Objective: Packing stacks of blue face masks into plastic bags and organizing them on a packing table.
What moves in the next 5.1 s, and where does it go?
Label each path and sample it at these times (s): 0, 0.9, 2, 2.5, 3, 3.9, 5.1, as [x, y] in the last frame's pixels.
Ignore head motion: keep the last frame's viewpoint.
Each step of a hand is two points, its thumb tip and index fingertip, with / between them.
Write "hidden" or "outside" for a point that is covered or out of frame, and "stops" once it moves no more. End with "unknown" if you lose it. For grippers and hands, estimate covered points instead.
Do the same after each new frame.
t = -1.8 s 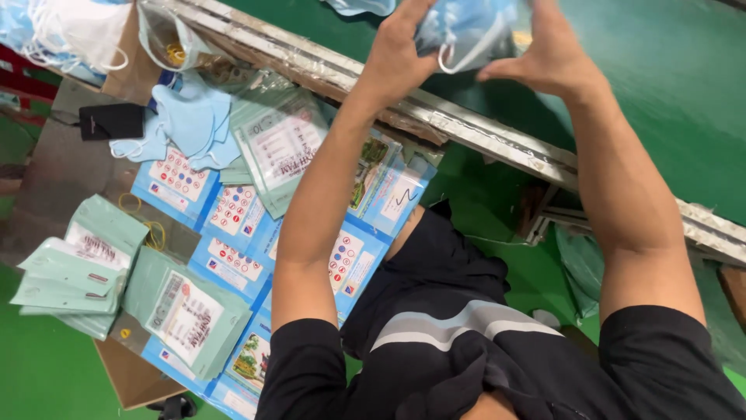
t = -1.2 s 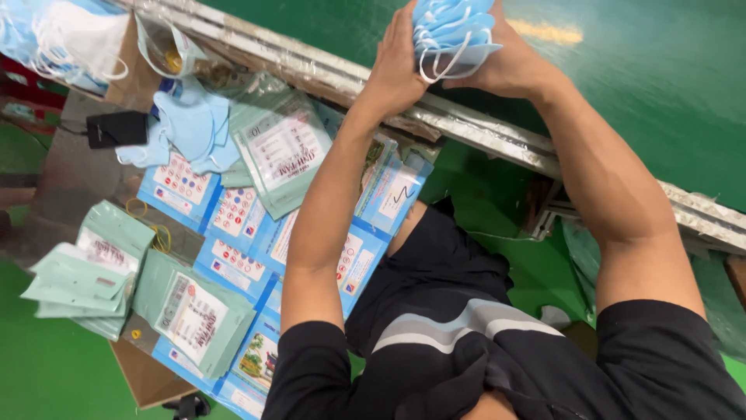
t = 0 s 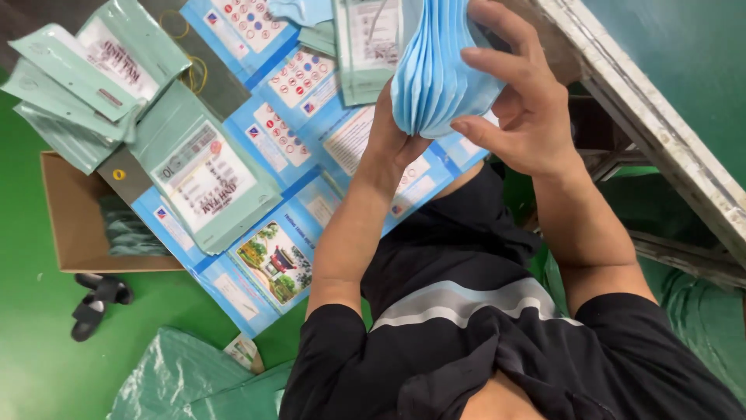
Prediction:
stack of blue face masks: [443, 70] [269, 43] [390, 96] [420, 94] [411, 108] [345, 115] [384, 72]
green printed plastic bag: [373, 41] [373, 41] [373, 41] [373, 41] [373, 41] [373, 41] outside
left hand: [417, 65]/[443, 63] [268, 52]/[296, 35] [282, 1]/outside outside unknown
right hand: [454, 128]/[467, 53] [256, 105]/[281, 44] [402, 100]/[399, 89] [427, 103]/[424, 92] [440, 90]/[434, 74] [378, 108]/[372, 80] [399, 45]/outside

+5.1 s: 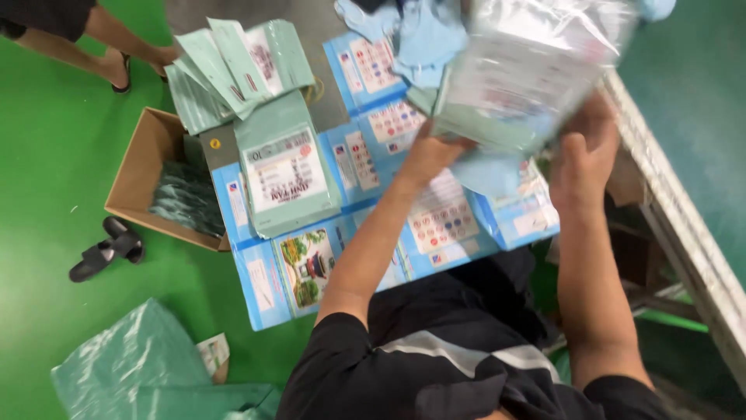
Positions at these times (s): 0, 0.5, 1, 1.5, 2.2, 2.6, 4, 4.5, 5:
stack of blue face masks: [495, 152] [544, 121] [547, 137] [547, 202] [542, 206] [555, 207] hidden hidden hidden
green printed plastic bag: [530, 70] [594, 64] [543, 138] [548, 190] [548, 200] [560, 202] hidden hidden hidden
left hand: [471, 140]/[472, 123] [512, 142]/[508, 142] [495, 136]/[496, 132] [539, 188]/[540, 145] [526, 196]/[534, 185] [524, 191]/[537, 182] unknown
right hand: [539, 135]/[586, 99] [548, 135]/[562, 115] [488, 191]/[488, 179] [568, 190]/[574, 189] [550, 194]/[560, 192] [570, 192]/[579, 190] unknown

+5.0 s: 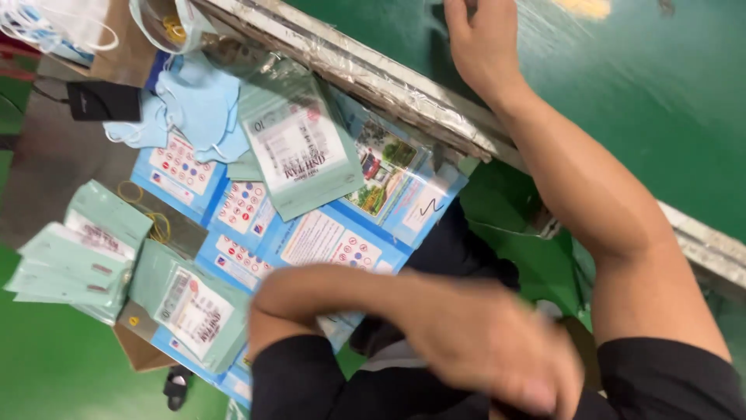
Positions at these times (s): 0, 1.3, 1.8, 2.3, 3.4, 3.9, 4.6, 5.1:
stack of blue face masks: hidden outside outside outside [283, 190] [305, 224] [273, 212] [306, 186]
green printed plastic bag: [297, 146] [297, 146] [297, 146] [297, 146] [297, 146] [297, 146] [240, 217] [235, 206]
left hand: [524, 395]/[537, 407] outside [415, 5]/outside [428, 1]/outside [246, 231]/[248, 210] [315, 246]/[254, 231] [249, 246]/[245, 226] [278, 207]/[288, 196]
right hand: outside/[459, 6] outside [423, 8]/outside [431, 29]/outside [296, 257]/[281, 226] [309, 246]/[291, 211] [308, 171]/[299, 172] [300, 156]/[296, 159]

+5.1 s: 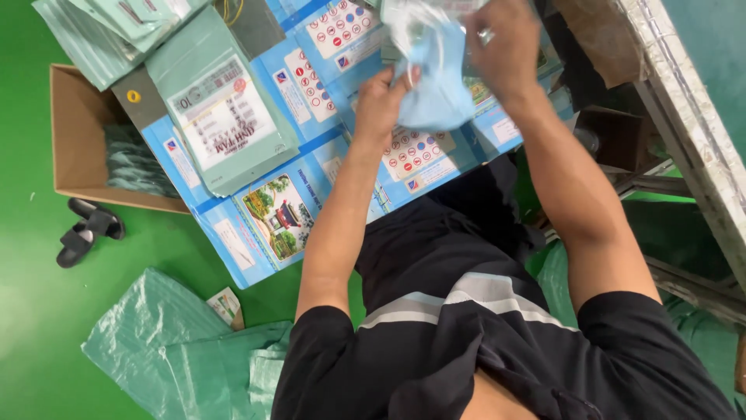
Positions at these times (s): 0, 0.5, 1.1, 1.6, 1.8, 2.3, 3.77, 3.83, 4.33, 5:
stack of blue face masks: [434, 72] [428, 85] [478, 64] [498, 40] [469, 61] [508, 150] [549, 176] [554, 176] outside hidden
green printed plastic bag: [437, 21] [446, 36] [484, 40] [495, 37] [462, 56] [512, 141] [559, 166] [564, 166] outside hidden
left hand: [415, 69]/[419, 68] [403, 87]/[402, 73] [435, 94]/[436, 94] [387, 82]/[424, 77] [405, 91]/[406, 84] [490, 142]/[494, 109] [501, 149]/[511, 141] [508, 148]/[519, 139] [657, 51]/outside [716, 5]/outside
right hand: [470, 33]/[473, 31] [485, 57]/[546, 10] [468, 82]/[465, 57] [459, 96]/[468, 64] [430, 139]/[428, 131] [521, 132]/[539, 119] [584, 154]/[583, 146] [591, 154]/[593, 149] outside outside

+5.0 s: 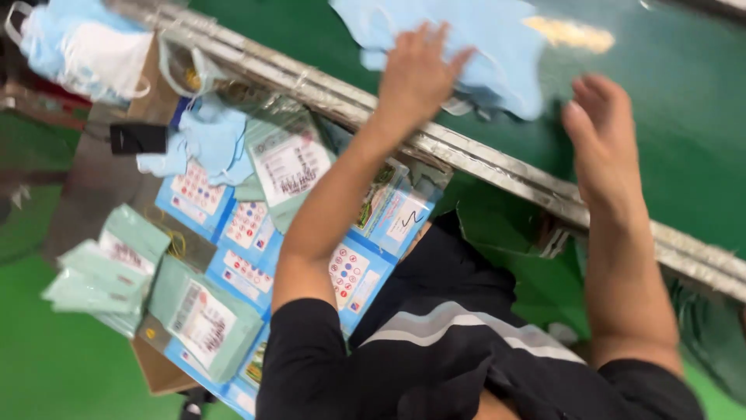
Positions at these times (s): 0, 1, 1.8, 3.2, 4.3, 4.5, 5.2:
stack of blue face masks: [460, 44] [431, 67] [416, 82] [287, 239] [275, 246] [274, 245] [311, 217]
left hand: [444, 82]/[457, 38] [421, 91]/[390, 30] [396, 112]/[388, 92] [274, 249]/[279, 236] [270, 248]/[278, 231] [269, 249]/[278, 231] [268, 223]/[269, 229]
right hand: [573, 109]/[592, 76] [436, 93]/[456, 23] [423, 102]/[433, 60] [314, 199]/[305, 199] [288, 240]/[252, 266] [286, 240]/[257, 257] [325, 218]/[312, 203]

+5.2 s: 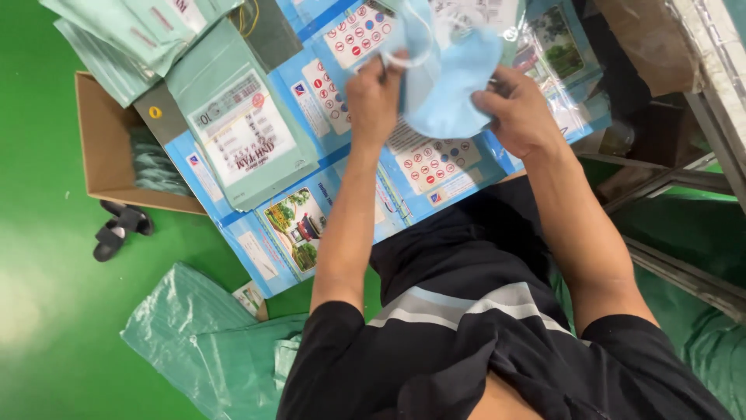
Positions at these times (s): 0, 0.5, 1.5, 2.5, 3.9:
stack of blue face masks: [452, 87] [470, 123] [402, 101] [476, 128] [521, 189]
green printed plastic bag: [478, 16] [478, 16] [449, 52] [483, 75] [524, 180]
right hand: [471, 102]/[463, 72] [496, 132]/[491, 102] [480, 71]/[472, 66] [494, 117]/[508, 69] [532, 162]/[543, 148]

